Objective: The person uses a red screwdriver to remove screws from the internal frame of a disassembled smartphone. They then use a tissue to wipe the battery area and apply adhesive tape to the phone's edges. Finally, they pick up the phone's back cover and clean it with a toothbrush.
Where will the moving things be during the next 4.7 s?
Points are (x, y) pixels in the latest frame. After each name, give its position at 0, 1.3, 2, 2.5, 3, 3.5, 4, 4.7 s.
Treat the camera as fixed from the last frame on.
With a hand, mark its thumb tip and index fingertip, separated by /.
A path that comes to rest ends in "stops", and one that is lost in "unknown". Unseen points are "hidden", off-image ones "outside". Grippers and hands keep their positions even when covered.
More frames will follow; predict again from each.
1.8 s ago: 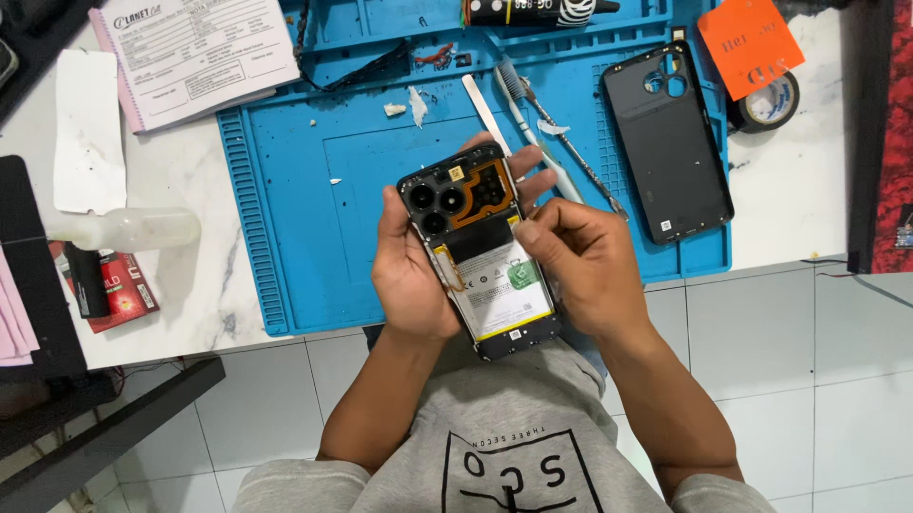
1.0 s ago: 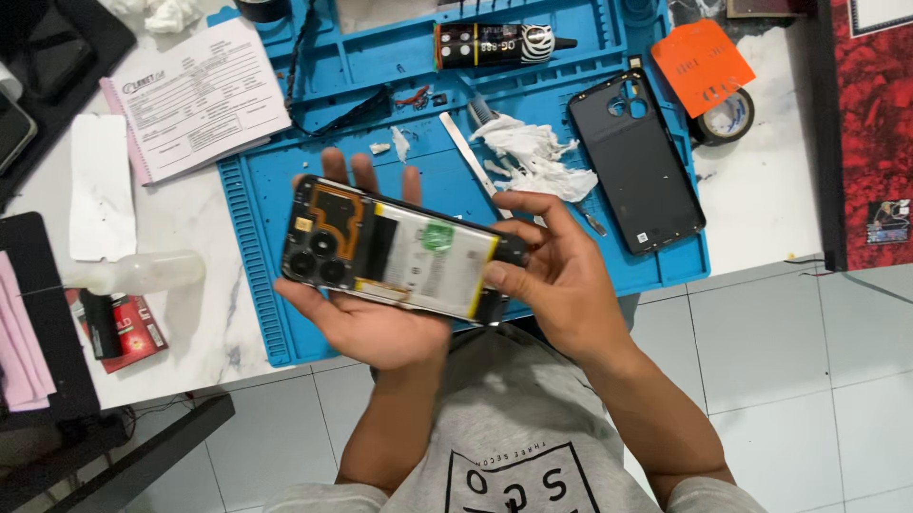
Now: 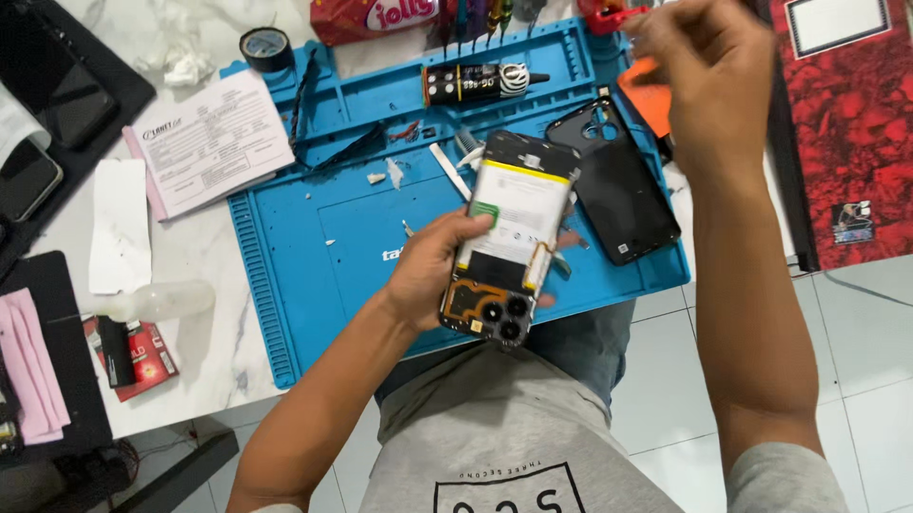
opened smartphone with exposed battery: (509, 238) (473, 209) (489, 222) (486, 228) (435, 222) (444, 226) (433, 223) (494, 239)
red tape dispenser: (611, 14) (527, 190) (541, 218) (541, 225) (510, 198) (516, 204) (503, 206) (626, 174)
left hand: (496, 224)/(541, 202) (443, 206)/(462, 188) (445, 228)/(490, 203) (447, 241)/(483, 215) (406, 225)/(445, 190) (413, 239)/(452, 204) (408, 230)/(446, 196) (465, 233)/(492, 225)
right hand: (652, 30)/(646, 40) (524, 214)/(513, 212) (571, 217)/(575, 236) (592, 241)/(598, 267) (559, 244)/(533, 254) (602, 248)/(587, 283) (541, 265)/(561, 295) (627, 236)/(735, 216)

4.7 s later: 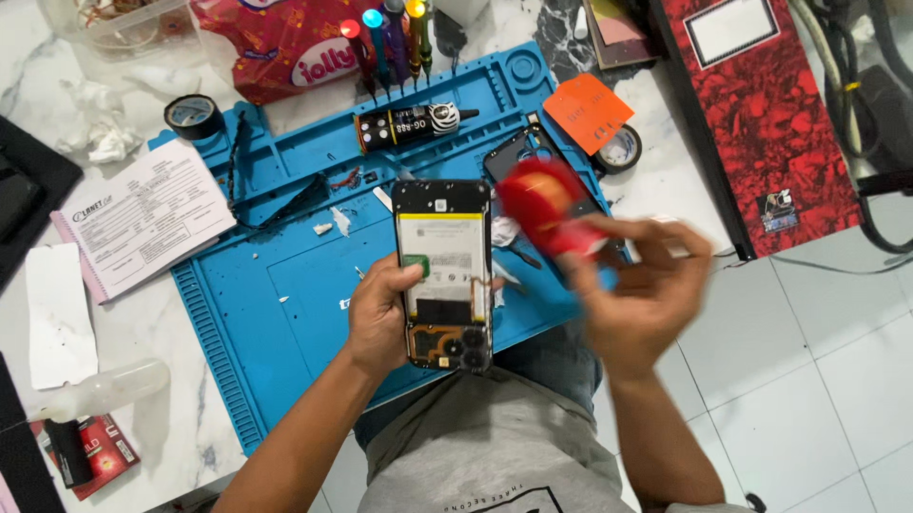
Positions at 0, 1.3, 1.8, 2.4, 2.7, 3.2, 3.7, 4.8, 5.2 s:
opened smartphone with exposed battery: (445, 275) (437, 312) (439, 322) (423, 315) (419, 315) (423, 318) (427, 338) (434, 340) (445, 359)
red tape dispenser: (549, 208) (671, 193) stops
left hand: (415, 274)/(443, 261) (416, 312)/(447, 263) (403, 354)/(451, 282) (397, 367)/(423, 284) (392, 373)/(421, 282) (404, 419)/(413, 284) (438, 469)/(404, 330) (473, 449)/(411, 339) (493, 454)/(427, 359)
right hand: (565, 262)/(655, 234) (522, 410)/(521, 390) (466, 393)/(471, 388) (438, 359)/(438, 352) (435, 350)/(436, 347) (444, 356)/(447, 364) (442, 389)/(455, 399) (445, 381)/(454, 390) (454, 398)/(461, 388)

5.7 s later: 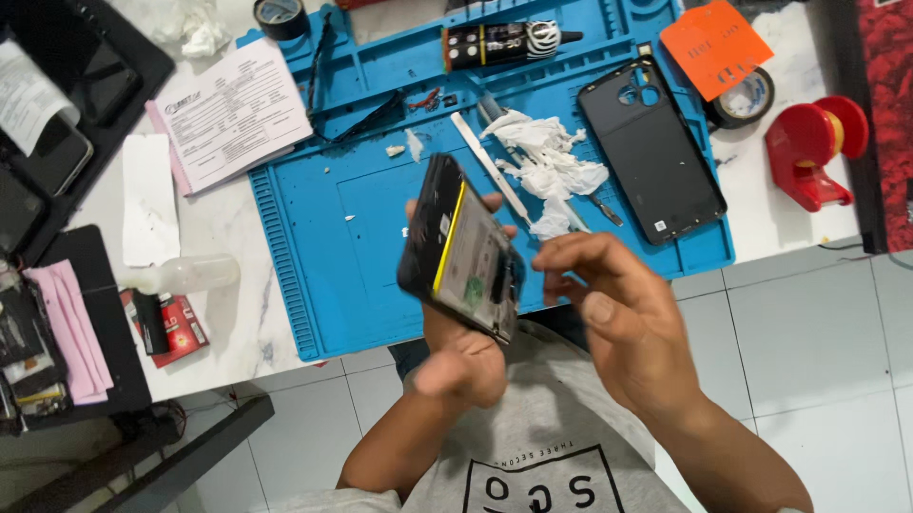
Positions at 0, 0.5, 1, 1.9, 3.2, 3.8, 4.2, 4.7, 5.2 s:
opened smartphone with exposed battery: (462, 252) (489, 254) (492, 256) (488, 270) (461, 260) (456, 261) (456, 264) (473, 271) (479, 267)
left hand: (420, 394)/(420, 218) (429, 298)/(498, 209) (457, 302)/(505, 212) (439, 292)/(494, 211) (412, 313)/(434, 202) (402, 306)/(427, 200) (402, 302)/(432, 198) (422, 294)/(461, 213) (431, 289)/(474, 218)
right hand: (589, 304)/(556, 274) (502, 309)/(504, 280) (512, 329)/(506, 318) (520, 336)/(534, 300) (475, 323)/(504, 300) (492, 308)/(509, 300) (499, 327)/(495, 315) (494, 350)/(493, 330) (494, 359)/(496, 338)

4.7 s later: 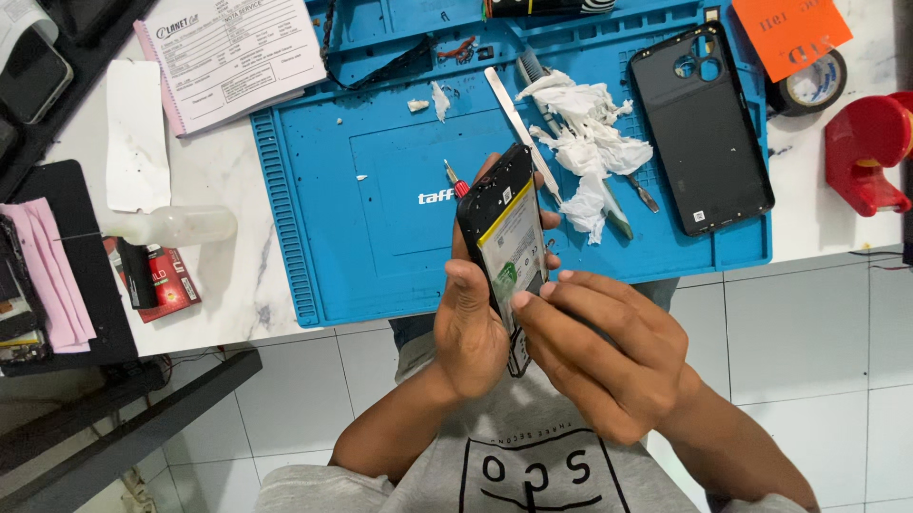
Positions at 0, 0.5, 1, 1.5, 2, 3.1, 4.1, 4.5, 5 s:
left hand: (449, 275)/(494, 185) (459, 269)/(507, 192) (450, 263)/(531, 200) (416, 253)/(534, 176) (433, 305)/(507, 174) (484, 353)/(511, 206) (482, 343)/(495, 195) (492, 351)/(504, 202) (496, 353)/(504, 206)
right hand: (523, 342)/(524, 319) (524, 351)/(525, 328) (522, 352)/(519, 330) (562, 322)/(574, 301) (519, 313)/(527, 283) (541, 336)/(533, 328) (516, 314)/(533, 280) (526, 310)/(527, 307) (538, 323)/(533, 320)

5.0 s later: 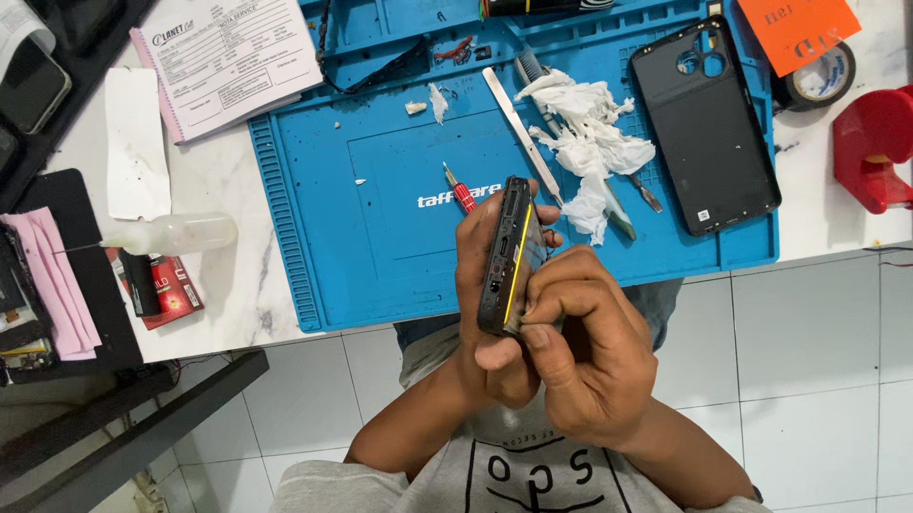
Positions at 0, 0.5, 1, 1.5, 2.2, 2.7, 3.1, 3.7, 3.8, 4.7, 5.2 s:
opened smartphone with exposed battery: (511, 261) (504, 251) (503, 240) (514, 242) (507, 242) (515, 250) (531, 260) (510, 248) (506, 242) (570, 266) (492, 230)
left hand: (495, 364)/(503, 212) (474, 346)/(492, 202) (477, 327)/(481, 194) (487, 328)/(492, 195) (477, 331)/(486, 209) (451, 282)/(509, 218) (455, 244)/(567, 218) (435, 205)/(536, 164) (496, 254)/(523, 160) (389, 258)/(492, 254) (426, 213)/(536, 165)
right hand: (538, 331)/(533, 326) (534, 329)/(530, 319) (521, 326)/(570, 268) (534, 308)/(602, 261) (521, 308)/(576, 234) (511, 300)/(591, 206) (511, 259)/(624, 146) (634, 200)/(632, 144) (642, 238)/(637, 178) (612, 275)/(651, 203) (673, 134)/(724, 81)

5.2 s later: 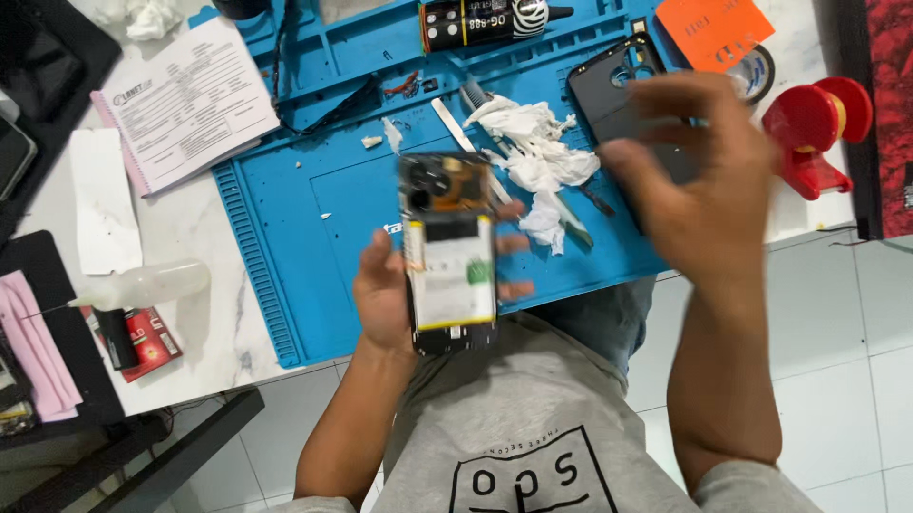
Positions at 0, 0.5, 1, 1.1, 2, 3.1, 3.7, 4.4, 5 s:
opened smartphone with exposed battery: (448, 252) (435, 239) (441, 240) (434, 244) (430, 235) (637, 236) (600, 267) (531, 289) (484, 279)
red tape dispenser: (815, 134) (815, 134) (815, 134) (815, 134) hidden (747, 190) (713, 229) (620, 237) (549, 218)
black phone back cover: (616, 100) (643, 129) (638, 145) stops
left hand: (382, 242)/(486, 187) (369, 220)/(449, 164) (355, 226)/(456, 200) (359, 234)/(448, 186) (369, 270)/(440, 205) (584, 245)/(687, 201) (575, 351)/(646, 256) (542, 371)/(545, 214) (506, 355)/(541, 246)
right hand: (604, 149)/(639, 100) (621, 214)/(709, 126) (664, 201)/(689, 186) (687, 198)/(712, 183) (438, 297)/(500, 198) (745, 240)/(776, 217) (743, 274)/(709, 272) (696, 278)/(687, 299) (623, 276)/(623, 282)

